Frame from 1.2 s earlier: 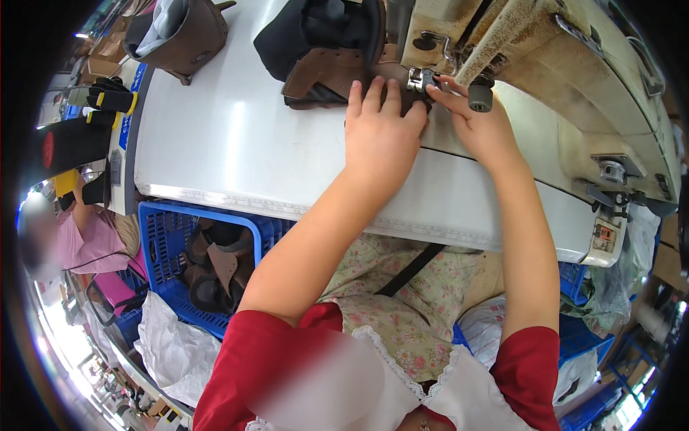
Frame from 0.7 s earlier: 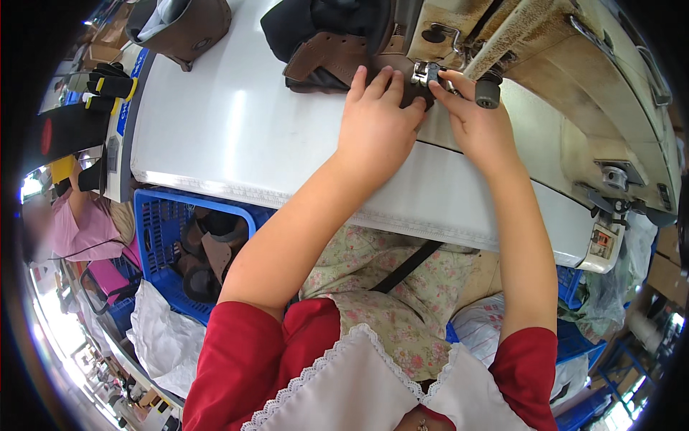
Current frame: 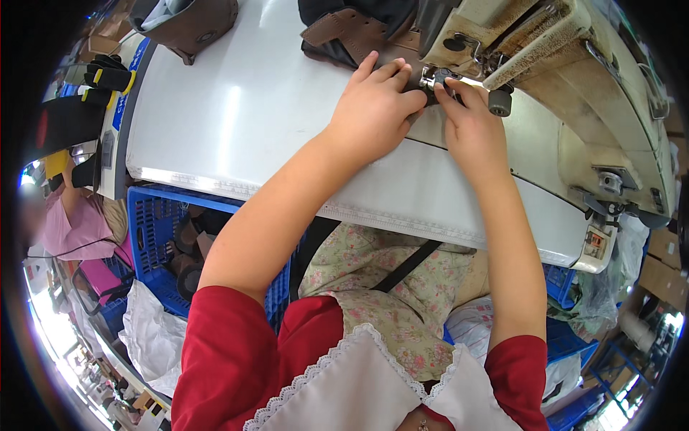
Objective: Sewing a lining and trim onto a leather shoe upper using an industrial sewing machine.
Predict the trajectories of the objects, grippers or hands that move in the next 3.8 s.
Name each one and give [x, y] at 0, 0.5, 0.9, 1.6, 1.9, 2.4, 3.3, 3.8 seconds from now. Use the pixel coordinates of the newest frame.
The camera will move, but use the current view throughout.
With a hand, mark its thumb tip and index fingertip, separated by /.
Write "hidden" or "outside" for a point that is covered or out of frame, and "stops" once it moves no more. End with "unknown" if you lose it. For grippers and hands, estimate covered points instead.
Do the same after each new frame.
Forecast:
brown leather shoe upper with black lining: [368, 34] [373, 30] [379, 28] [385, 22] [385, 20] [386, 17] stops
left hand: [414, 111]/[414, 101] [408, 106]/[409, 98] [407, 101]/[409, 92] [406, 93]/[414, 83] stops

